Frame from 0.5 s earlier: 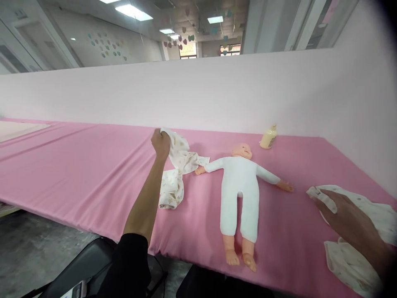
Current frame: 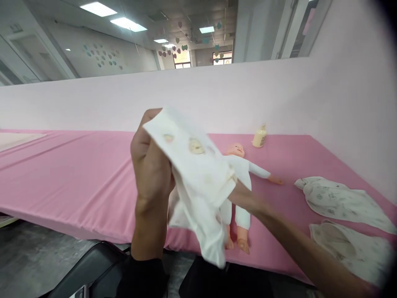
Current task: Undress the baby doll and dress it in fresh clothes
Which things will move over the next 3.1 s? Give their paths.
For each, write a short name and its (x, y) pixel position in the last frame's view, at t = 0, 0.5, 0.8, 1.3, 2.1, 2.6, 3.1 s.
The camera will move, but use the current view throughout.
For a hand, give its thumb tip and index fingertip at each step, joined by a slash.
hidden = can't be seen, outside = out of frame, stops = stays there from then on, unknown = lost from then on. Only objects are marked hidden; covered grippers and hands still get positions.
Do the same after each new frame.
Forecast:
white baby shirt with colorful animal print: (195, 182) (178, 235) (177, 239) (164, 231) (192, 260) (199, 259) (217, 219)
right hand: (215, 188)/(215, 168) (229, 165)/(229, 169) (205, 208)/(203, 183) (185, 219)/(188, 214) (195, 234)/(186, 223) (240, 243)/(246, 247) (263, 178)/(273, 190)

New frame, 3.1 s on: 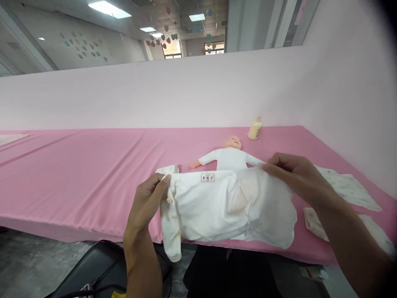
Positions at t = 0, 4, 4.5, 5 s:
white baby shirt with colorful animal print: (223, 204) hidden hidden (220, 183)
baby doll with white cloth body: (231, 161) (249, 152) (251, 152) (246, 162)
right hand: (263, 166)/(272, 177) (259, 139)/(254, 140) (258, 139)/(254, 141) (255, 151)/(249, 153)

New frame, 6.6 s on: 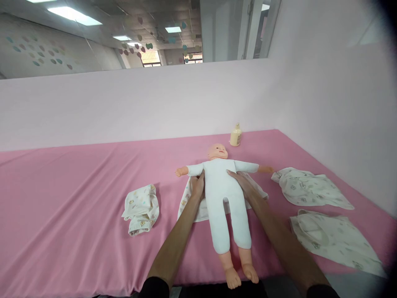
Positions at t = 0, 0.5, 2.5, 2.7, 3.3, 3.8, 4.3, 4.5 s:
white baby shirt with colorful animal print: (201, 205) (201, 205) (192, 202) (192, 203) (188, 199) (191, 202) (197, 197) (198, 191)
left hand: (204, 168)/(204, 170) (207, 172)/(204, 172) (179, 184)/(178, 181) (179, 179)/(178, 180) (174, 170)/(167, 180) (193, 164)/(186, 172) (201, 168)/(201, 168) (200, 177)/(200, 169)

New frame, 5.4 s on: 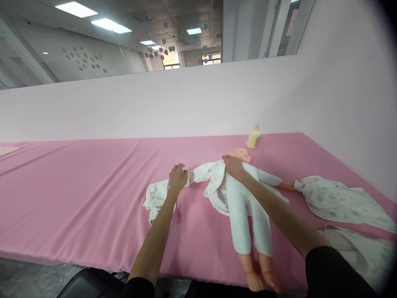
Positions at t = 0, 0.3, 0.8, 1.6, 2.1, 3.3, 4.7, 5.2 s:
white baby shirt with colorful animal print: (214, 182) (218, 179) (218, 178) (218, 176) hidden (261, 191) (266, 191) (273, 188)
baby doll with white cloth body: (243, 185) (243, 185) (243, 185) (239, 178) (238, 180) (236, 181) (238, 181) (234, 181)
left hand: (183, 171)/(185, 167) (203, 174)/(205, 170) (228, 179)/(224, 172) (264, 176)/(267, 170) (268, 170)/(263, 162) (276, 175)/(270, 163) (284, 170)/(275, 168) (276, 177)/(265, 175)
right hand: (231, 164)/(224, 164) (234, 163)/(228, 162) (233, 169)/(229, 165) (277, 187)/(277, 193) unknown

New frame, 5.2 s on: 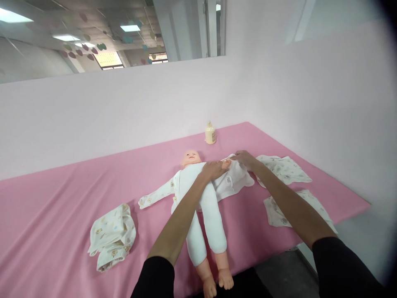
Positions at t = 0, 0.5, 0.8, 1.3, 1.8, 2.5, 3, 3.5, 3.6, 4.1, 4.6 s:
white baby shirt with colorful animal print: (231, 179) (230, 179) (230, 179) (225, 181) (220, 183) (213, 190) (213, 190) (191, 190) (191, 190) (190, 192) (178, 193)
left hand: (229, 168)/(223, 168) (229, 169)/(222, 168) (225, 172)/(222, 169) (219, 173)/(218, 171) (182, 192)/(176, 191) (168, 201)/(168, 206) (175, 200)/(177, 206) unknown
right hand: (230, 158)/(237, 159) (230, 159)/(235, 161) (230, 160)/(235, 162) (224, 167)/(228, 171) (220, 185)/(225, 188) (207, 168)/(215, 172) (209, 168)/(213, 171) (202, 163)/(206, 164) (204, 165)/(208, 164) (194, 167)/(200, 169) (208, 163)/(206, 165)

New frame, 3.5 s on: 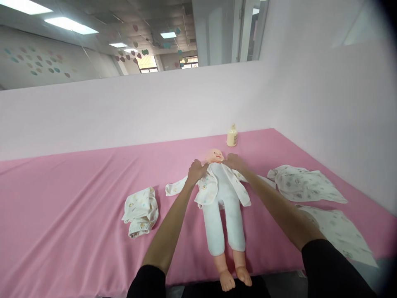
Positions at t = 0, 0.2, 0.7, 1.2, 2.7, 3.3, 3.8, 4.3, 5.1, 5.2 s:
white baby shirt with colorful animal print: (210, 185) (210, 185) (209, 186) (198, 186) (214, 180) stops
right hand: (223, 162)/(227, 163) (224, 164)/(228, 164) (216, 164)/(222, 167) (229, 162)/(228, 164) (215, 162)/(212, 165) (220, 166)/(213, 164) (217, 164)/(215, 164) (217, 161)/(217, 163) (215, 165)/(213, 167) (215, 165)/(214, 170)

